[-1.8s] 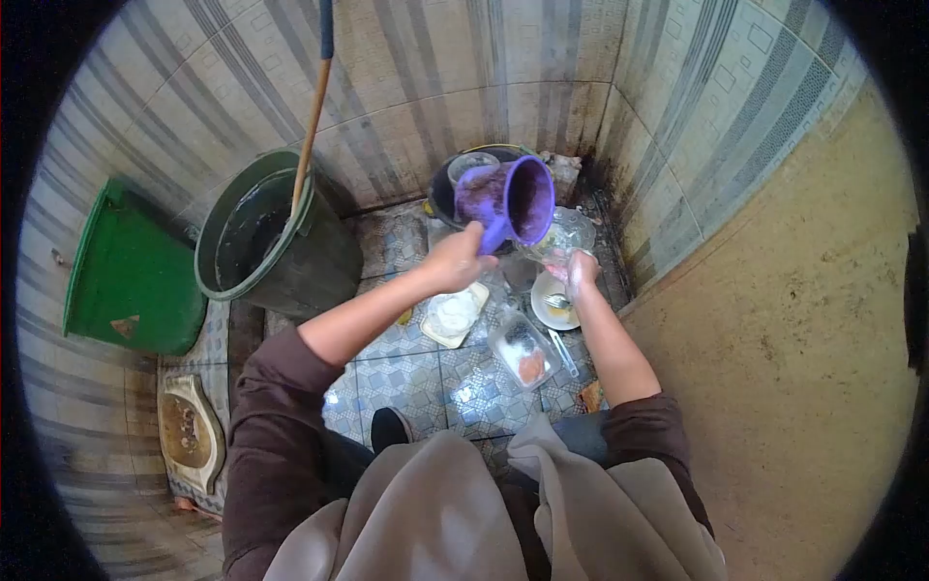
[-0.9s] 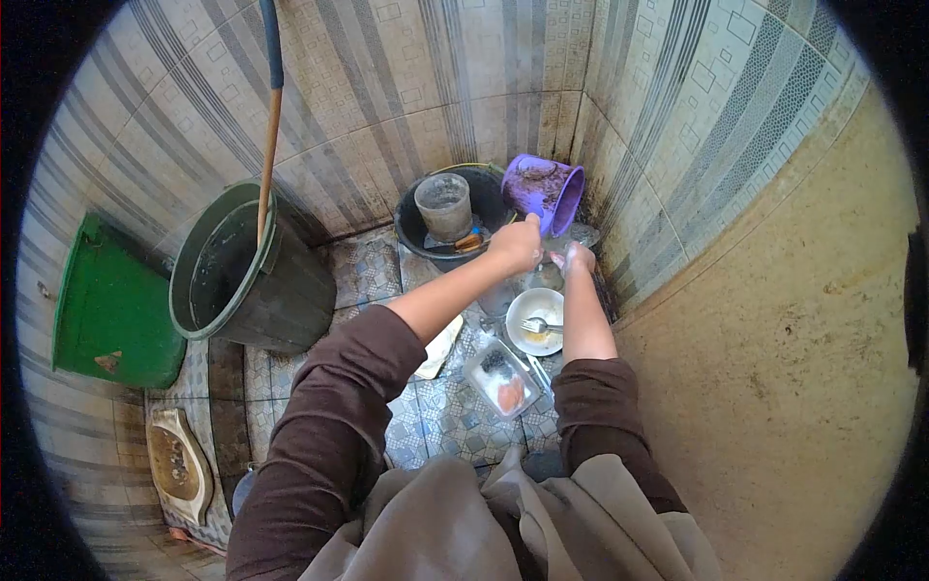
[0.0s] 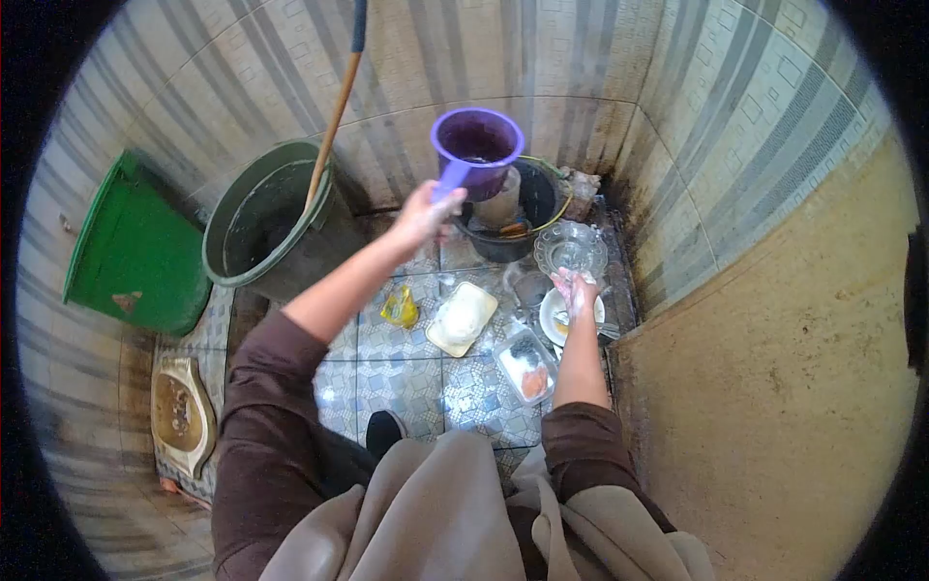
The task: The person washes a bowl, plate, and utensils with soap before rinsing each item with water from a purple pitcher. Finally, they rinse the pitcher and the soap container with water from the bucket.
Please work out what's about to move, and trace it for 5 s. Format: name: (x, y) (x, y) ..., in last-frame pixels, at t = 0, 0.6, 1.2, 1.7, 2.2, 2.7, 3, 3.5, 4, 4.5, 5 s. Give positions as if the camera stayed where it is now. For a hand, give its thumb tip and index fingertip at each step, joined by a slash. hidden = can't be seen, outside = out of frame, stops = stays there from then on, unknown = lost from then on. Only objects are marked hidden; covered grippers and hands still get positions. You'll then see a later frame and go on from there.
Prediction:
purple plastic pitcher: (476, 151) (230, 222) (256, 240) stops
clear glass dish: (570, 251) (482, 268) (444, 298) (432, 318) (444, 312) (448, 305) (478, 290) (466, 301) (460, 286) (448, 293) (458, 310)
soapy orange sponge: (534, 382) (534, 382) (534, 382) (534, 383) (523, 365) (514, 328) (469, 282) (479, 276) (449, 308) (478, 264) (467, 277)
left hand: (464, 190)/(452, 197) (221, 244)/(237, 257) (316, 291)/(294, 265) (408, 306)/(424, 306) (418, 306)/(428, 300) (428, 298)/(434, 286) (440, 276)/(454, 282) (443, 301)/(452, 272) (423, 275)/(436, 268) (421, 301)/(433, 269) (428, 308)/(444, 278)
right hand: (571, 271)/(568, 270) (497, 293)/(498, 290) (470, 299)/(470, 305) (527, 371)/(539, 376) (516, 368)/(523, 367) (521, 337)/(531, 332) (445, 290)/(461, 268) (455, 303)/(474, 262) (432, 308)/(440, 300) (459, 287)/(467, 256) (442, 295)/(451, 281)

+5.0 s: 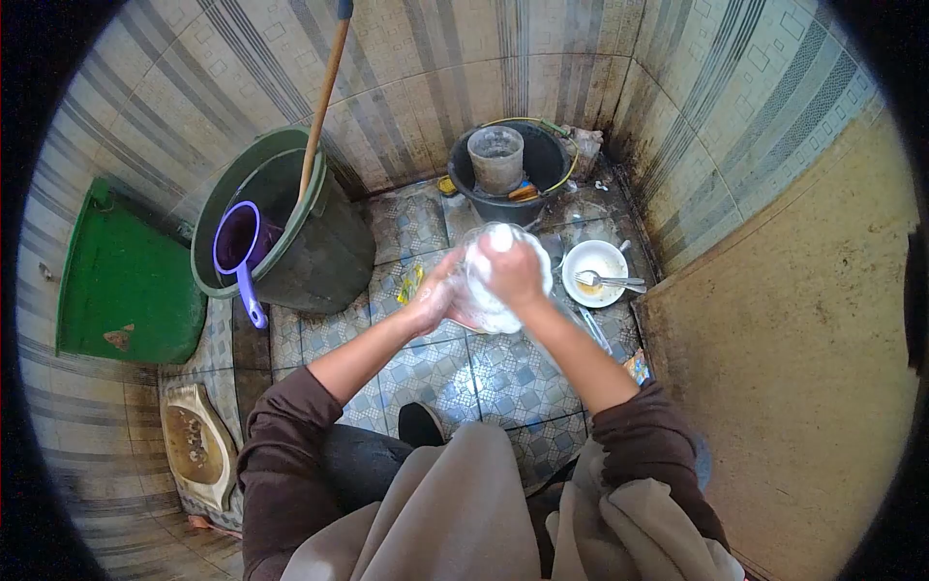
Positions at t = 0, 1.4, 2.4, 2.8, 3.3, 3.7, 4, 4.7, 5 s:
clear glass dish: (496, 280) (477, 266) (482, 275) (468, 256) (459, 236) (513, 232) (521, 273) (520, 265) (506, 280)
soapy orange sponge: (498, 244) (516, 226) (505, 250) (506, 230) (484, 253) (570, 205) (526, 219) (519, 277) (549, 326)
left hand: (463, 283)/(474, 247) (450, 276)/(462, 239) (457, 275)/(464, 251) (431, 279)/(445, 237) (419, 217)/(445, 217) (469, 207)/(482, 226) (494, 234)/(504, 238) (501, 257)/(501, 261) (499, 309)/(505, 300)
right hand: (474, 266)/(482, 250) (505, 234)/(515, 222) (489, 284)/(490, 264) (482, 263)/(486, 233) (466, 272)/(467, 241) (544, 212)/(555, 206) (507, 216)/(517, 217) (503, 269)/(518, 264) (545, 319)/(555, 327)

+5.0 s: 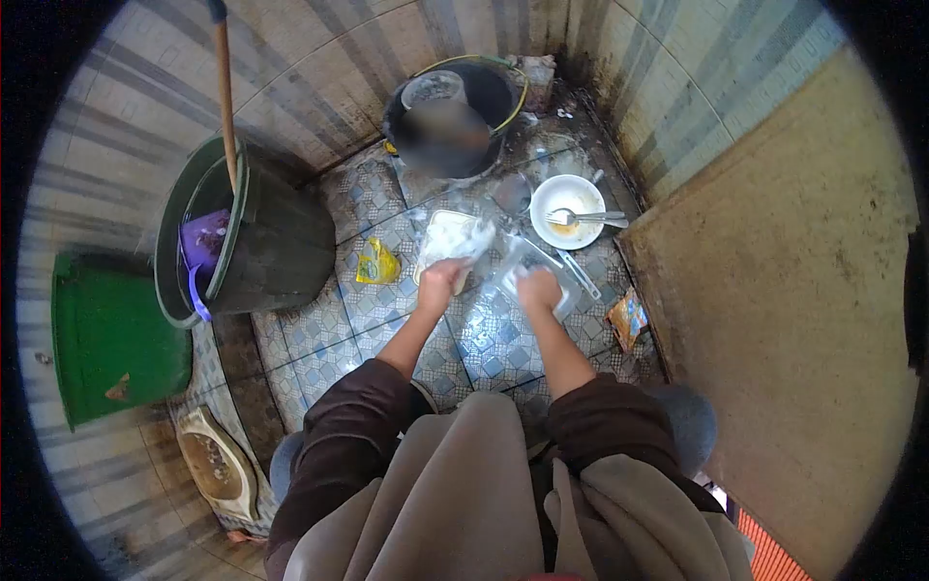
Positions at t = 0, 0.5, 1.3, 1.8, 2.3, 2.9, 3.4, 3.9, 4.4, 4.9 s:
soapy orange sponge: (523, 279) (564, 316) (550, 291) (514, 245) (546, 210) (499, 226) (461, 267) (525, 258) (604, 230) (604, 207)
clear rectangular soap container: (534, 280) (555, 303) (570, 309) stops
metal spoon: hidden (542, 253) (496, 233) (488, 270) (508, 237) (508, 201) (435, 237) (443, 260) (459, 259) (459, 259)
left hand: (462, 272)/(467, 260) (457, 286)/(466, 268) (507, 247)/(500, 238) (502, 252)/(504, 272) (501, 249)/(512, 267) (486, 256)/(485, 266) (431, 213)/(442, 214) (447, 250)/(450, 255) (576, 217)/(580, 222) (576, 228)/(580, 236)
right hand: (517, 272)/(530, 278) (557, 317)/(568, 313) (538, 297)/(555, 297) (512, 213)/(503, 231) (546, 190)/(542, 201) (480, 225)/(485, 225) (455, 277)/(460, 264) (509, 257)/(526, 262) (591, 205)/(592, 221) (614, 170)/(598, 190)

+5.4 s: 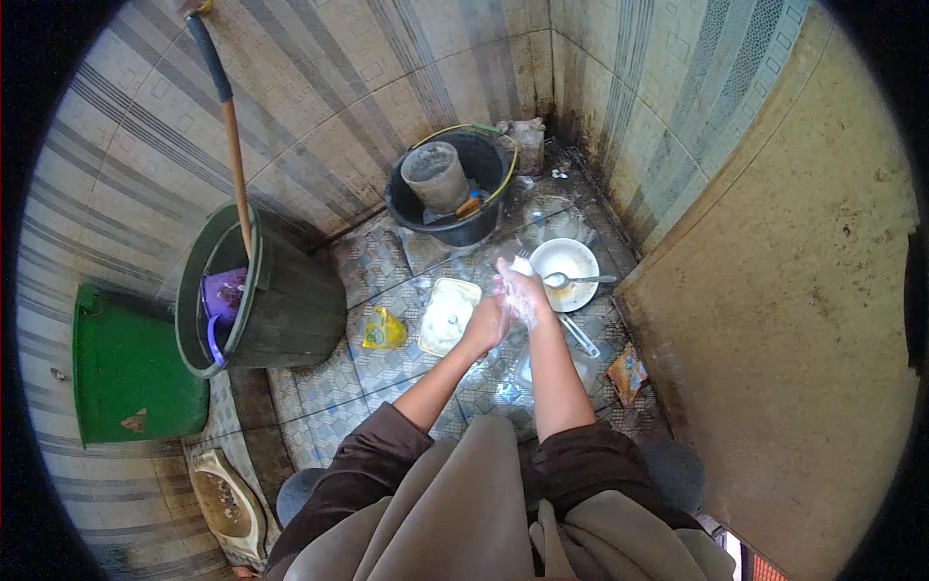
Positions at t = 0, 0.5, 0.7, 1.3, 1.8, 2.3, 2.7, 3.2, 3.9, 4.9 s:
soapy orange sponge: (514, 279) (548, 247) (497, 261) (560, 251) (494, 277) (463, 325) (522, 288) (587, 252) (587, 252) (542, 250)
metal fork: (501, 301) (498, 296) (487, 266) (510, 290) (501, 258) (428, 302) (438, 320) (443, 334) stops
metal spoon: (576, 279) (576, 279) (576, 279) (576, 279) (576, 279) (576, 279) (576, 279) (566, 280) (562, 286) (474, 275)
left hand: (507, 308)/(510, 308) (488, 324)/(488, 335) (479, 294)/(483, 302) (493, 318)/(494, 330) (474, 309)/(477, 326) (408, 272)/(419, 270) (437, 329)/(442, 335) (574, 296)/(567, 282) (560, 283)/(557, 292) (481, 277)/(497, 288)
right hand: (500, 263)/(501, 270) (542, 228)/(542, 249) (494, 248)/(494, 259) (563, 226)/(550, 244) (485, 256)/(484, 265) (441, 330)/(447, 332) (501, 288)/(508, 296) (565, 246)/(570, 259) (564, 246)/(567, 257) (541, 212)/(531, 233)

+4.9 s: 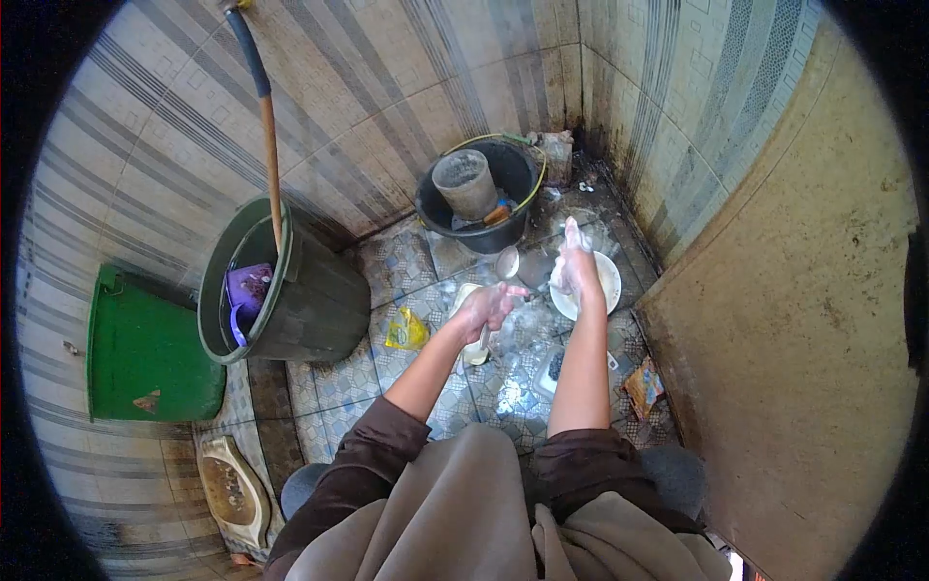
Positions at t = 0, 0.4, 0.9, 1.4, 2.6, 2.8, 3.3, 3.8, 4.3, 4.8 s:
purple plastic pitcher: (250, 288) (250, 288) (250, 288) (250, 288) (250, 288) (250, 288) (242, 292) (245, 285) (243, 285) (246, 212)
soapy orange sponge: (568, 259) (507, 266) (513, 263) (526, 276) (520, 357) (561, 378) (573, 385) stops
metal spoon: (502, 279) (503, 296) (504, 302) (501, 306) (469, 335) (470, 334) (472, 323) stops
left hand: (507, 282)/(522, 294) (510, 314)/(502, 325) (505, 304)/(500, 316) (502, 298)/(518, 309) (467, 318)/(471, 319) (474, 340)/(475, 339) (237, 309)/(233, 314) (238, 298)/(239, 315) (234, 297)/(230, 324) (213, 259)/(221, 277)
right hand: (568, 222)/(558, 242) (494, 262)/(504, 264) (506, 262)/(513, 256) (537, 241)/(535, 261) (507, 353)/(518, 350) (551, 376)/(563, 376) (528, 324)/(540, 327) (552, 312)/(563, 318) (610, 311)/(616, 312) (609, 299)/(610, 303)

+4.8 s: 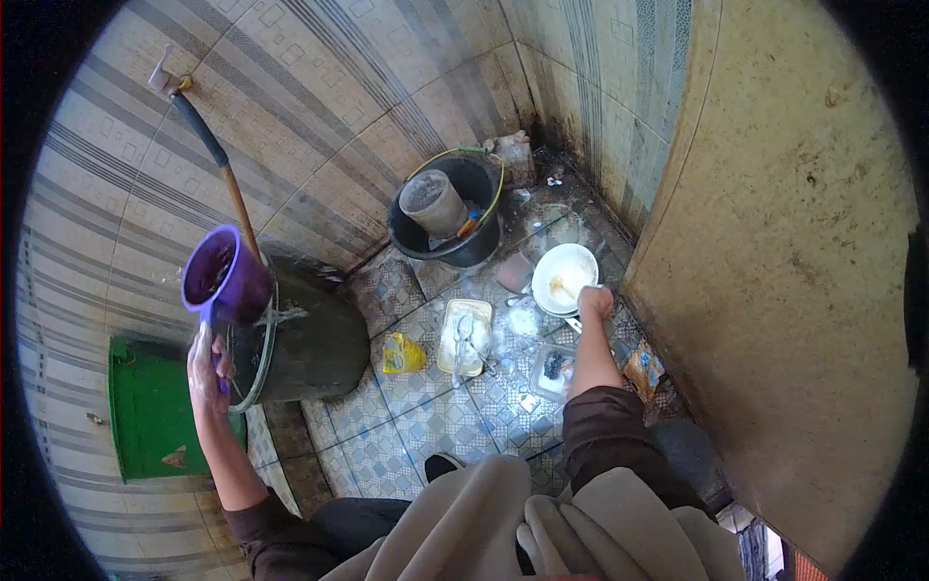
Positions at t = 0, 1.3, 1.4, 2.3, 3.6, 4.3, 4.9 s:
purple plastic pitcher: (226, 276) (522, 243) (514, 239) (245, 300) (360, 286) (234, 347) (241, 363)
white bowl: (565, 279) (563, 277) (562, 277) (583, 255) (567, 259) (447, 302) (476, 312)
left hand: (203, 324)/(213, 338) (527, 305)/(508, 292) (515, 299)/(498, 284) (230, 379)/(232, 366) (345, 350)/(344, 354) (246, 362)/(260, 365) (451, 340)/(459, 329)
right hand: (591, 290)/(594, 293) (578, 296)/(582, 293) (575, 299)/(582, 297) (585, 265)/(584, 263) (568, 276)/(576, 272) (470, 318)/(468, 320) (521, 319)/(519, 324)

